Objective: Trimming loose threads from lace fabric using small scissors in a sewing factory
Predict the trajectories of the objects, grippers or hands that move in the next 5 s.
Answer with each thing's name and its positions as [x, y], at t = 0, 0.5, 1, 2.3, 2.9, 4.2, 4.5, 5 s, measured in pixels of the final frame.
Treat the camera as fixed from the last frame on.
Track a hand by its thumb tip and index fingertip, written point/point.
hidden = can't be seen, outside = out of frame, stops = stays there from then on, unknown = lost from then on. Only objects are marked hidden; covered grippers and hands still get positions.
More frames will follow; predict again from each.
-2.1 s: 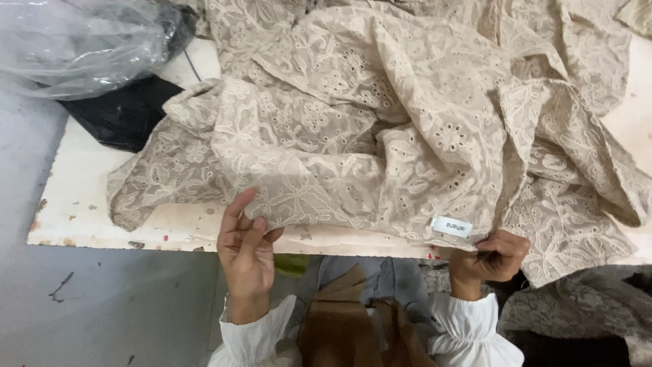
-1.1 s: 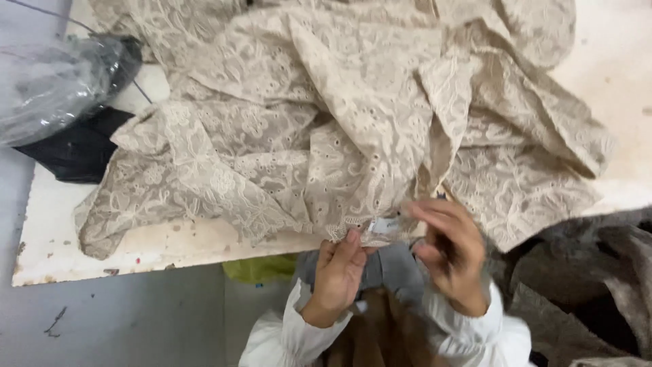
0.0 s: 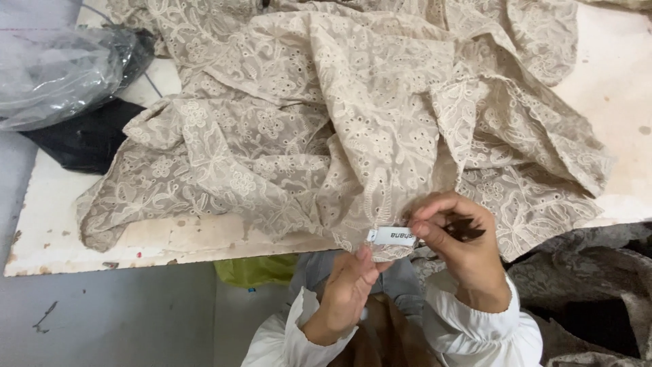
beige embroidered lace garment: [351, 138] [349, 140] [342, 140] [364, 148] [369, 156] [320, 123] [328, 121] [338, 120]
small dark thread scissors: [461, 229] [430, 262] [415, 288] [502, 272] [457, 335] [431, 160] [539, 125] [509, 156]
left hand: [366, 253]/[372, 277] [328, 256]/[345, 249] [381, 253]/[341, 196] [292, 249]/[306, 286] [411, 185]/[403, 171] [365, 120]/[338, 89] [317, 107]/[317, 152] [388, 125]/[394, 148]
right hand: [413, 230]/[417, 219] [401, 249]/[402, 238] [397, 269]/[396, 252] [479, 255]/[470, 245] [432, 347]/[418, 313] [402, 163]/[410, 139] [530, 90]/[526, 78] [464, 130]/[463, 136]

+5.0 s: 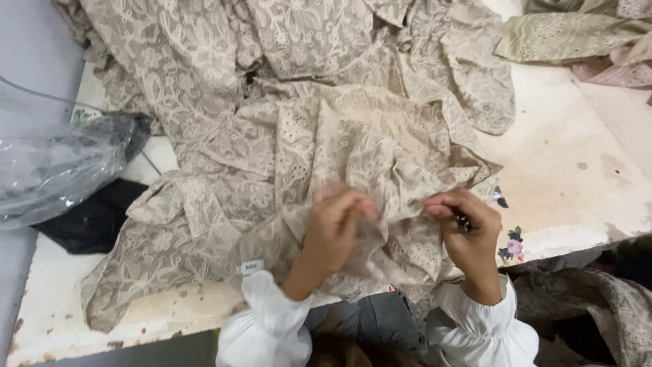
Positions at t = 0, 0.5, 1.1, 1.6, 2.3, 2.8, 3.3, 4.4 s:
beige embroidered lace garment: [321, 199] [327, 200] [334, 201] [335, 196] [316, 197] [327, 191] [324, 199] [338, 197]
small dark thread scissors: [461, 219] [453, 222] [451, 213] [459, 270] [442, 271] [427, 266] [468, 270] [443, 239]
left hand: [362, 203]/[370, 218] [395, 229]/[389, 239] [388, 227]/[386, 233] [356, 239]/[369, 258] [394, 266]/[393, 273] [391, 246]/[396, 242] [380, 247]/[361, 286] [384, 255]/[340, 213]
right hand: [425, 199]/[425, 204] [416, 213]/[417, 208] [437, 223]/[432, 179] [432, 234]/[434, 236] [424, 249]/[427, 251] [403, 240]/[402, 231] [455, 299]/[441, 251] [429, 225]/[429, 225]

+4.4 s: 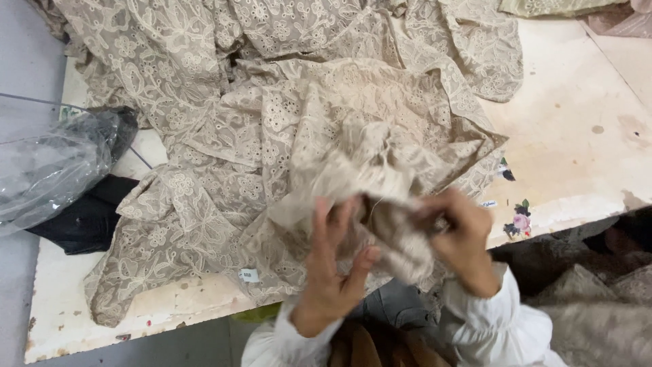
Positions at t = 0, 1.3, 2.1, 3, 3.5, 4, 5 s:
small dark thread scissors: [438, 224] [446, 254] [445, 229] [418, 259] [490, 187] [489, 193] [416, 221]
left hand: [369, 248]/[316, 209] [373, 230]/[379, 221] [386, 235]/[387, 235] [276, 173]/[295, 164] [266, 175]/[264, 181] [403, 232]/[401, 231] [351, 322]/[353, 321]
right hand: [423, 209]/[422, 210] [424, 278]/[419, 245] [404, 256]/[435, 208] [387, 252]/[382, 221] [455, 186]/[435, 185] [454, 196]/[425, 181] [394, 216]/[382, 216]

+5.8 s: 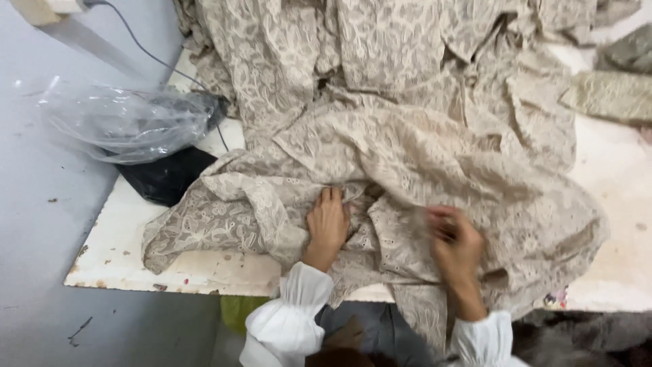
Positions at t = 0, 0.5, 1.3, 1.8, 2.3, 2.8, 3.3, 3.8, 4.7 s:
beige embroidered lace garment: [382, 199] [387, 207] [382, 208] [387, 213] [386, 208] [387, 211] [382, 205] [375, 209] [374, 205]
small dark thread scissors: [446, 231] [545, 222] [429, 237] [430, 243] [424, 231] [425, 239] [502, 164] [478, 232] [519, 297]
left hand: [347, 205]/[339, 194] [342, 227]/[344, 212] [351, 232]/[353, 229] [379, 245]/[382, 254] [377, 244]/[382, 247] [378, 245]/[385, 239] [332, 225]/[336, 215] [301, 194]/[320, 201] [377, 272]/[373, 263]
right hand: [428, 222]/[430, 209] [531, 196]/[524, 195] [419, 243]/[401, 229] [403, 246]/[394, 227] [414, 239]/[409, 214] [411, 240]/[407, 242] [472, 166]/[472, 144] [443, 234]/[444, 228] [501, 281]/[500, 272]

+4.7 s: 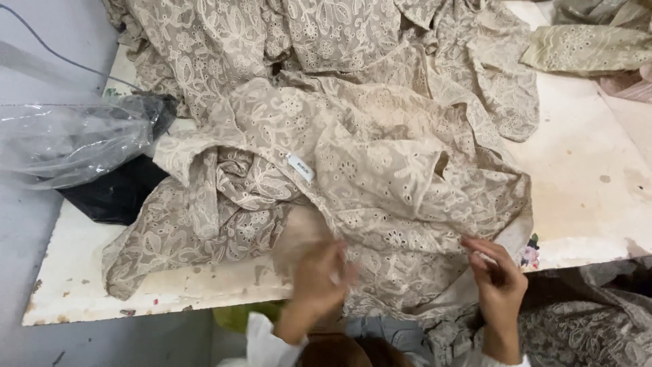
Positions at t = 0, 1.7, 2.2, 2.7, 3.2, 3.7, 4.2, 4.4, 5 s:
beige embroidered lace garment: [341, 194] [369, 224] [355, 201] [363, 213] [373, 229] [364, 236] [368, 238] [362, 236] [364, 233]
small dark thread scissors: [493, 269] outside [511, 254] [474, 212] [423, 154] [418, 161] [438, 170] [471, 182] [524, 204]
left hand: [350, 264]/[346, 254] [241, 184]/[193, 146] [269, 281]/[251, 254] [276, 341]/[296, 316] [288, 157]/[283, 156] [325, 193]/[313, 194] [282, 169]/[277, 186] [242, 164]/[231, 167] [158, 169]/[155, 169]
right hand: [475, 255]/[473, 246] [649, 142]/outside [499, 244]/[498, 239] unknown

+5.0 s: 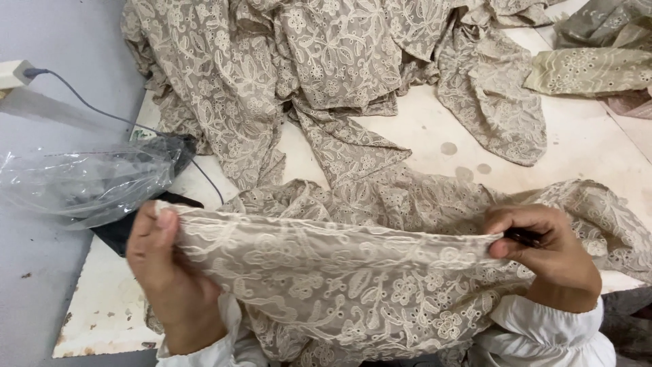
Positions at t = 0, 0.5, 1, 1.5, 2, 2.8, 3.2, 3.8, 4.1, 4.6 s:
beige embroidered lace garment: [362, 270] [343, 274] [357, 274] [331, 276] [341, 270] [314, 273] [315, 274] [313, 264] [364, 274] [376, 282]
small dark thread scissors: [523, 238] [505, 232] [456, 227] [540, 238] [527, 184] [500, 320] [455, 264] [453, 265] [589, 212] [609, 225]
left hand: [173, 217]/[170, 216] [118, 209]/[117, 226] [265, 216]/[279, 226] [178, 247]/[164, 262] [184, 260]/[176, 263] [381, 264]/[384, 251] [400, 281]/[377, 248] [408, 270]/[404, 263] [361, 247]/[342, 258] [280, 242]/[283, 256]
right hand: [490, 250]/[488, 246] [472, 241]/[464, 241] [427, 247]/[423, 232] [509, 257]/[499, 251] [511, 178]/[512, 173] [481, 321]/[462, 342] [434, 262]/[417, 239] [429, 258]/[422, 234] [541, 193]/[540, 198] [573, 196]/[573, 199]

